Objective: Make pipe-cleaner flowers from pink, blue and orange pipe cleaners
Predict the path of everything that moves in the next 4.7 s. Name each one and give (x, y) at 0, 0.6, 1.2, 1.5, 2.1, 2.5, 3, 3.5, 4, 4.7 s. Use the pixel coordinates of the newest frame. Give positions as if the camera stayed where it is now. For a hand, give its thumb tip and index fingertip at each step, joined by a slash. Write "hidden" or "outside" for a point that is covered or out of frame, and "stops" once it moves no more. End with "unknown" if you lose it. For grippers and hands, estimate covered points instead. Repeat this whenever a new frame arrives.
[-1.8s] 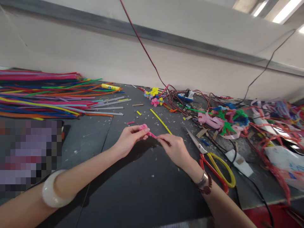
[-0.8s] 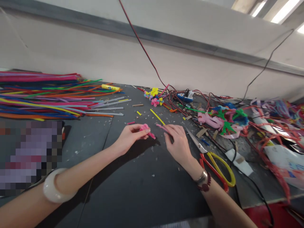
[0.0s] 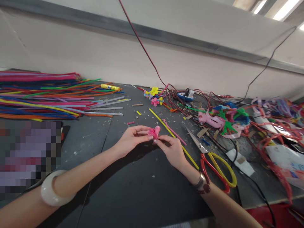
pink pipe-cleaner flower: (154, 133) (155, 134) (156, 134) (156, 134) (158, 136) (157, 136) (158, 135) (157, 136) (157, 135) (159, 138)
left hand: (153, 138)/(155, 131) (154, 139)/(156, 139) (155, 139)/(158, 138) (154, 139)/(157, 137) (155, 142)/(160, 138) (154, 140)/(158, 137) (155, 141)/(158, 141) (156, 141)/(158, 137) (155, 137)/(157, 136) (156, 142)/(158, 142)
right hand: (156, 141)/(153, 141) (156, 142)/(152, 143) (157, 142)/(152, 142) (157, 142)/(152, 142) (156, 143)/(151, 145) (156, 143)/(152, 144) (161, 138)/(158, 135) (161, 139)/(158, 138) (162, 135)/(158, 137) (164, 136)/(161, 135)

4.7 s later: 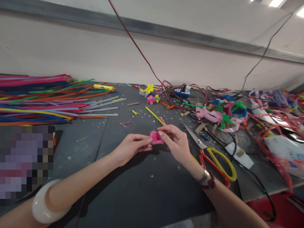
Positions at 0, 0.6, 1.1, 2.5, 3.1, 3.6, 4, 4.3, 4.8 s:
pink pipe-cleaner flower: (155, 137) (156, 142) (157, 144) (155, 139) (154, 137) (154, 136) stops
left hand: (153, 141)/(155, 141) (151, 141)/(153, 139) (152, 142)/(154, 142) (152, 139)/(152, 137) (150, 136)/(150, 135) (151, 138)/(150, 135) (150, 136)/(149, 132) (150, 136)/(150, 134) (151, 139)/(151, 137)
right hand: (159, 134)/(157, 134) (157, 138)/(154, 136) (156, 139)/(154, 139) (155, 137)/(152, 136) (157, 138)/(155, 141) (158, 133)/(155, 136) (155, 140)/(153, 138) (155, 140)/(152, 139) (157, 139)/(154, 138)

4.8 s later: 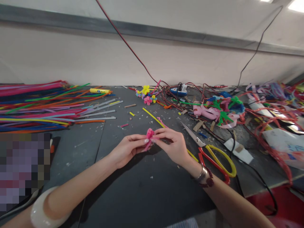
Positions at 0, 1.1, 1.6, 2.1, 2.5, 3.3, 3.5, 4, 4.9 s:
pink pipe-cleaner flower: (150, 136) (153, 135) (155, 135) (152, 138) (151, 140) (149, 145) (145, 151) (144, 154) (143, 156)
left hand: (148, 141)/(149, 139) (149, 144)/(152, 141) (148, 143)/(152, 141) (148, 142)/(152, 141) (147, 142)/(152, 143) (148, 142)/(151, 140) (145, 144)/(150, 147) (145, 145)/(150, 149) (143, 148)/(145, 152)
right hand: (155, 140)/(151, 139) (153, 139)/(149, 141) (152, 140)/(148, 142) (151, 145)/(149, 148) (151, 144)/(147, 150) (150, 149)/(146, 154) (147, 154)/(143, 159) (146, 158)/(141, 161) (144, 160)/(141, 165)

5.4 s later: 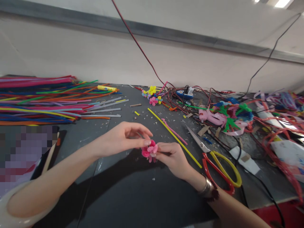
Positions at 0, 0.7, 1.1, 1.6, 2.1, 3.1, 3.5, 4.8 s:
pink pipe-cleaner flower: (150, 151) (154, 146) (157, 141) (156, 143) (154, 145) (157, 146) (156, 148) (156, 149)
left hand: (149, 144)/(153, 141) (149, 141)/(151, 138) (155, 143)/(154, 143) (153, 145)/(150, 149) (151, 148)/(152, 148) (155, 149)/(160, 151) (155, 151)/(159, 154) (149, 148)/(155, 147)
right hand: (151, 155)/(150, 163) (154, 151)/(152, 157) (157, 144)/(152, 143) (155, 148)/(149, 149) (153, 151)/(150, 156) (153, 153)/(149, 155) (153, 154)/(150, 158) (154, 156)/(149, 157)

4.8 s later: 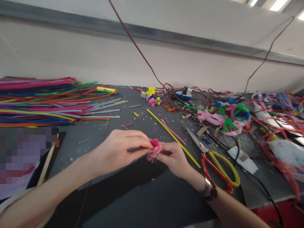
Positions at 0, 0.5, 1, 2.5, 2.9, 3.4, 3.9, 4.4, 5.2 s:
pink pipe-cleaner flower: (155, 149) (151, 153) (153, 149) (156, 143) (159, 142) (159, 146) (160, 146) (159, 150) (154, 139)
left hand: (148, 149)/(153, 148) (148, 147)/(151, 148) (150, 144)/(151, 146) (150, 141)/(154, 139) (156, 153)/(158, 150) (158, 155)/(156, 160) (157, 154)/(157, 158) (157, 157)/(155, 160) (152, 146)/(151, 149)
right hand: (153, 156)/(148, 158) (149, 158)/(147, 162) (151, 154)/(149, 159) (155, 148)/(152, 151) (155, 149)/(154, 151) (156, 155)/(157, 155) (156, 156)/(158, 155) (157, 158)/(155, 158) (157, 149)/(153, 144)

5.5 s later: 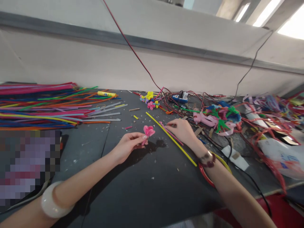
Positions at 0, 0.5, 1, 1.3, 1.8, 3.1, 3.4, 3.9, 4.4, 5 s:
pink pipe-cleaner flower: (149, 132) (145, 129) (148, 131) (149, 131) (150, 132) (147, 129) (147, 130) (153, 135) (158, 143) (148, 136)
short pink pipe cleaner: (172, 135) (171, 124) (157, 137) (178, 144) (176, 147) (151, 134) (149, 141) (154, 143) (176, 148) (177, 148)
left hand: (148, 137)/(148, 139) (145, 134)/(144, 135) (147, 137)/(148, 137) (148, 139)/(149, 137) (147, 138)/(148, 138) (146, 135)/(146, 135) (146, 136)/(147, 136) (150, 142)/(152, 142) (152, 145)/(153, 147) (147, 140)/(148, 140)
right hand: (168, 127)/(167, 127) (166, 122)/(163, 122) (149, 138)/(146, 139) (152, 141)/(147, 141) (150, 140)/(147, 143) (149, 139)/(150, 145) (150, 141)/(157, 150) (152, 142)/(161, 146) (155, 144)/(156, 147) (150, 139)/(147, 143)

